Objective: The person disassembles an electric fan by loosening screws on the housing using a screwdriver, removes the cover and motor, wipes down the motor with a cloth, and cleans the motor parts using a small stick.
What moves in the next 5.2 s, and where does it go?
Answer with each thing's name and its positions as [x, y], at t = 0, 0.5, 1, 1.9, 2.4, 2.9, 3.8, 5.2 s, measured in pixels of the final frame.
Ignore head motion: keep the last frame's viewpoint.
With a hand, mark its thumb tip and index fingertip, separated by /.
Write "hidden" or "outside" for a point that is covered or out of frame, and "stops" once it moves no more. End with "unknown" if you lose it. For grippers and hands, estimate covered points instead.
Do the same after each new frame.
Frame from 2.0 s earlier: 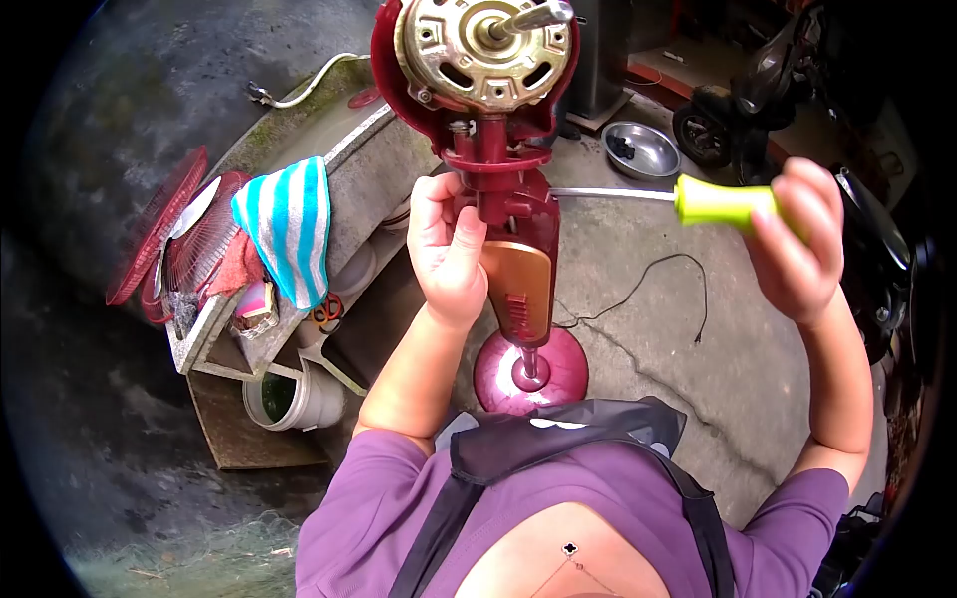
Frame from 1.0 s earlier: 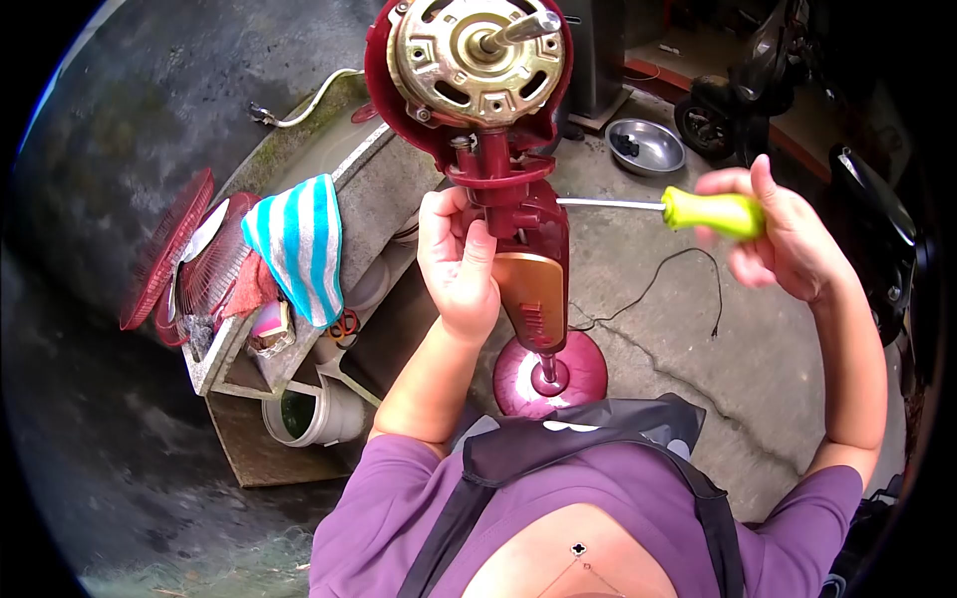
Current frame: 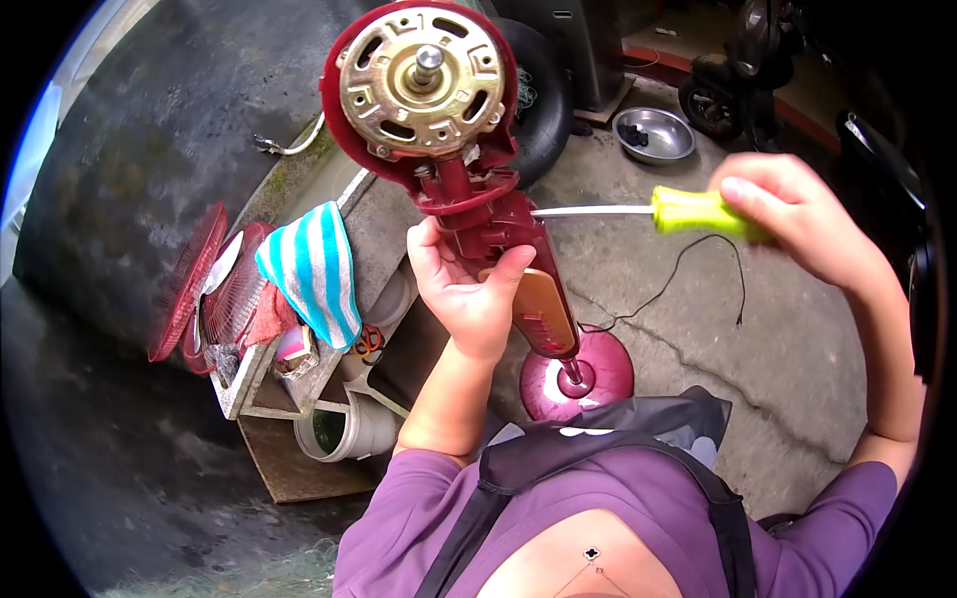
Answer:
screwdriver with lime-green handle: [673, 209] [678, 204] [686, 181] [639, 204] [564, 223] [612, 255] [711, 414] [646, 310]
maroon pedestal fan with metal motor: [511, 254] [526, 255] [526, 255] [525, 251] [513, 266] [535, 258] [531, 260] [503, 211]
maroon plastic motor cover: [419, 105] [433, 103] [438, 101] [459, 87] [445, 103] [474, 98] [431, 119] [499, 71]
left hand: [533, 254]/[451, 208] [542, 251]/[466, 205] [540, 251]/[463, 210] [410, 172]/[447, 97] [369, 192]/[441, 100] [408, 187]/[471, 122] [535, 297]/[538, 205] [511, 222]/[451, 165]
right hand: [716, 193]/[727, 248] [757, 117]/[724, 152] [734, 195]/[728, 151] [528, 135]/[509, 92] [475, 145]/[481, 121] [554, 132]/[557, 110] [720, 393]/[706, 399] [667, 420]/[680, 329]

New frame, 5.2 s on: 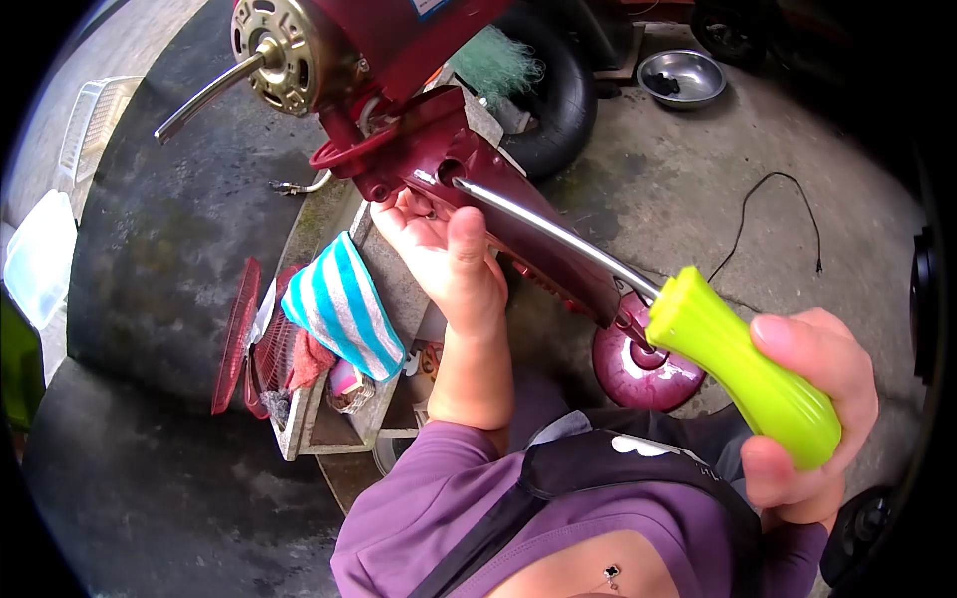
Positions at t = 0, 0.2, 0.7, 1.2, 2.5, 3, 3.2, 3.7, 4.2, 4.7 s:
screwdriver with lime-green handle: [688, 317] [648, 282] [587, 278] [596, 229] [530, 231] [624, 164] [659, 192] [510, 305] [474, 383] [475, 344]
maroon pedestal fan with metal motor: [493, 202] [493, 203] [492, 202] [504, 197] [516, 188] [516, 188] [516, 188] [487, 212] [430, 185] [430, 185]
maroon plastic motor cover: [411, 37] [410, 38] [404, 42] [437, 26] hidden [334, 36] stops
left hand: [462, 221]/[394, 168] [488, 217]/[395, 150] [483, 209]/[397, 141] [501, 194]/[407, 131] [281, 376]/[290, 363] [264, 349]/[266, 342] [276, 300]/[256, 279] [484, 216]/[374, 162] [501, 285]/[475, 236] [469, 290]/[471, 232]
right hand: [719, 507]/[749, 339] [684, 458]/[709, 301] [669, 404]/[720, 247] [681, 385]/[642, 248] [584, 323]/[559, 186] [764, 122]/[697, 68] [864, 176]/[695, 185] [628, 426]/[527, 445] [451, 566]/[458, 454] [541, 470]/[405, 413]

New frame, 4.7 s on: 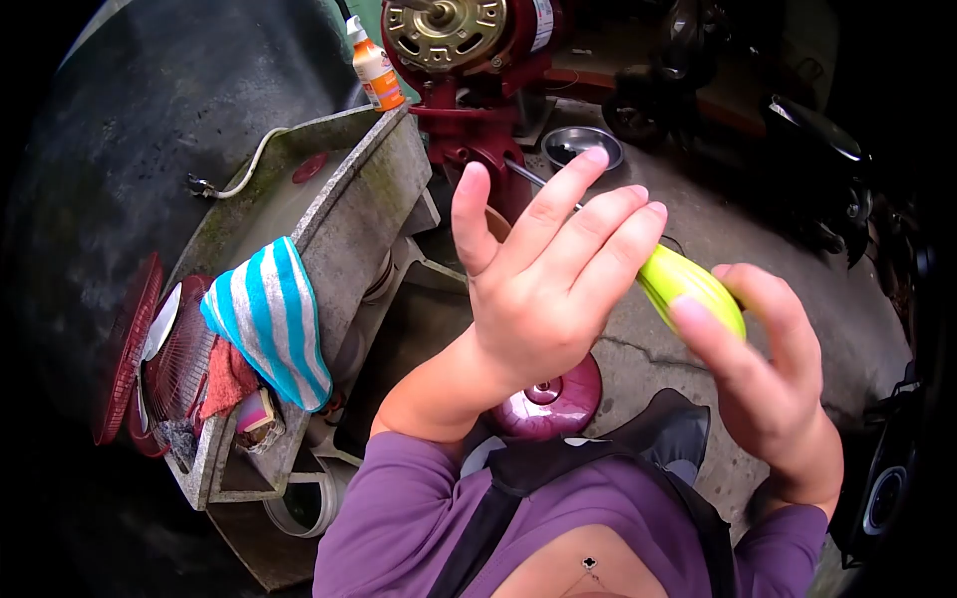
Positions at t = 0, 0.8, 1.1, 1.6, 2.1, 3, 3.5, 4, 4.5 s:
screwdriver with lime-green handle: [661, 272] [655, 270] [667, 275] [678, 261] [659, 284] [650, 268] [653, 289] [648, 285] [659, 282]
left hand: [631, 247]/[648, 209] [637, 233]/[662, 215] [631, 227]/[637, 214] [620, 234]/[652, 210] [637, 258]/[645, 240] [628, 261]/[637, 233] [647, 267]/[651, 238] [634, 247]/[643, 217] [615, 252]/[636, 229]
right hand: [680, 368]/[687, 290] [677, 367]/[699, 264] [685, 382]/[725, 264] [701, 366]/[728, 314] [670, 406]/[708, 279] [684, 374]/[700, 317] [667, 344]/[663, 334] [684, 343]/[674, 339] [704, 364]/[721, 319]

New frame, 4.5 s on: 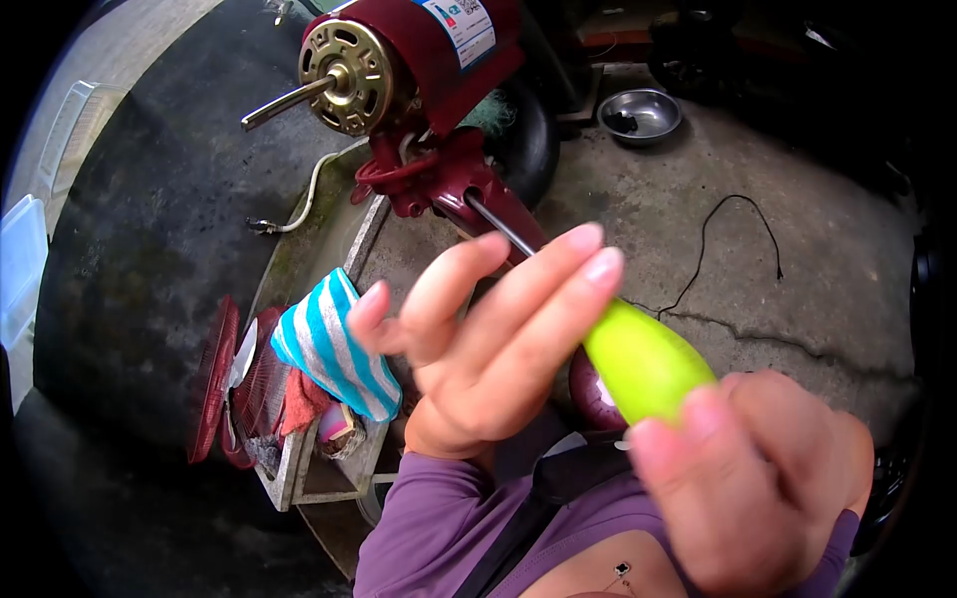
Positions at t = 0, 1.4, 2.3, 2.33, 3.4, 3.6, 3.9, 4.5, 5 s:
screwdriver with lime-green handle: [613, 332] [604, 350] [600, 330] [599, 327] [594, 278] [596, 322] [615, 298] [649, 262] [640, 283]
maroon pedestal fan with metal motor: [481, 209] [481, 209] [481, 209] [481, 209] [463, 259] stops
maroon plastic motor cover: [446, 52] [446, 52] [446, 52] [446, 52] [414, 94] [415, 86] [401, 95] [385, 98] [379, 114]
left hand: [576, 287]/[590, 259] [596, 376]/[607, 318] [612, 339]/[585, 326] [608, 335]/[555, 330] [477, 257]/[426, 175] [489, 256]/[432, 175] [489, 260]/[429, 177] [494, 260]/[437, 180] [500, 261]/[433, 184]
right hand: [675, 432]/[677, 395] [680, 422]/[638, 440] [636, 490]/[686, 357] [642, 476]/[683, 355] [656, 384]/[708, 241] [650, 434]/[621, 438] [706, 395]/[709, 255] [767, 275]/[704, 206] [688, 344]/[676, 289]

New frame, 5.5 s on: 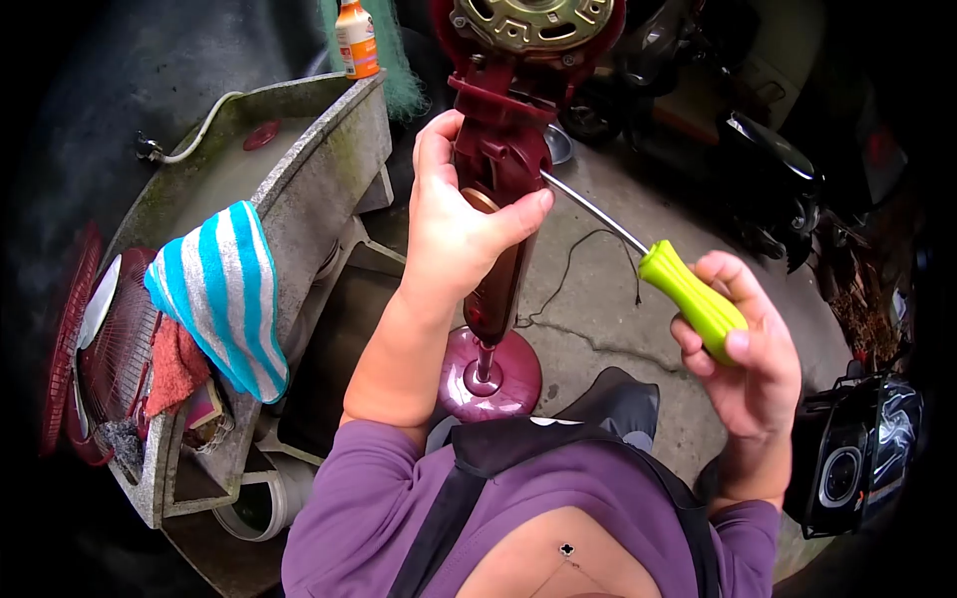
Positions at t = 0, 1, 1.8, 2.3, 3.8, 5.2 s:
screwdriver with lime-green handle: [665, 269] [614, 306] [607, 310] [599, 326] [685, 232] [694, 290]
maroon pedestal fan with metal motor: [502, 197] [523, 207] [525, 212] [522, 220] [541, 214] [526, 216]
maroon plastic motor cover: [531, 33] [618, 88] [634, 101] [636, 87] [650, 37] outside
left hand: [547, 202]/[478, 120] [545, 190]/[489, 121] [545, 196]/[516, 136] [539, 211]/[496, 136] [569, 214]/[495, 126] [571, 221]/[495, 126]
right hand: [733, 340]/[702, 261] [660, 306]/[643, 290] [644, 319]/[625, 306] [640, 322]/[620, 311] [762, 270]/[741, 223] [713, 385]/[769, 342]

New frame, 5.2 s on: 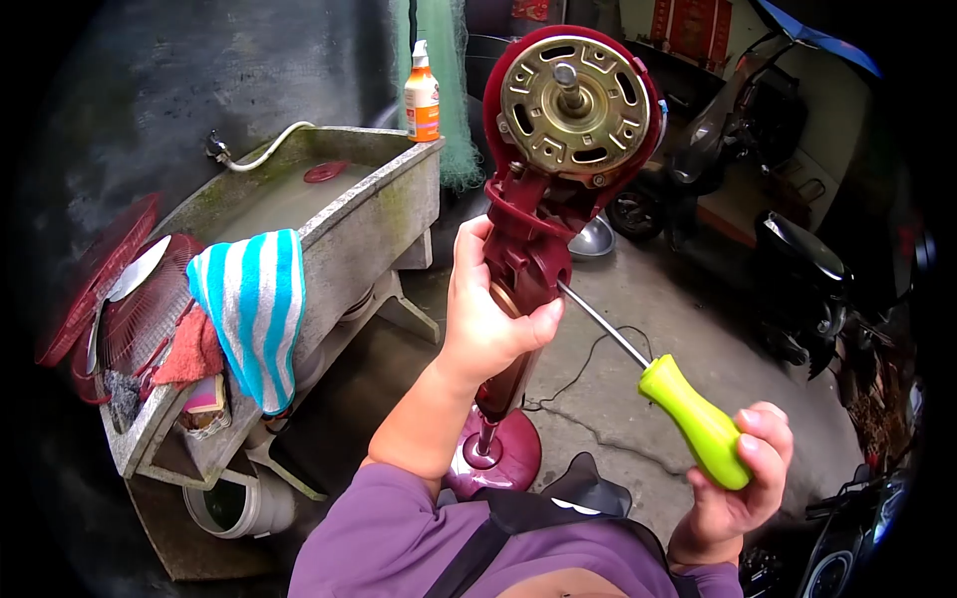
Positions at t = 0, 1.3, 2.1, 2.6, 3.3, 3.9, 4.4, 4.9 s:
screwdriver with lime-green handle: [667, 384] [637, 230] [614, 197] [614, 218] [626, 236] [614, 266] [728, 293] [880, 250]
maroon pedestal fan with metal motor: [523, 299] [536, 296] [513, 283] [493, 257] [494, 282] [467, 288] [429, 342] [659, 143]
maroon plastic motor cover: [576, 97] [559, 87] [523, 72] [511, 71] [587, 103] [598, 152] [715, 192] [799, 143]
left hand: [562, 309]/[509, 215] [566, 313]/[514, 229] [452, 109]/[506, 113] [427, 82]/[499, 105] [493, 106]/[534, 129] [518, 139]/[552, 172] [456, 312]/[454, 310] [799, 305]/[755, 279]
right hand: [674, 479]/[736, 440] [612, 181]/[612, 88] [592, 149]/[586, 54] [560, 116]/[594, 81] [637, 116]/[603, 123] [653, 167]/[604, 186] [745, 194]/[703, 198] [805, 137]/[783, 138]

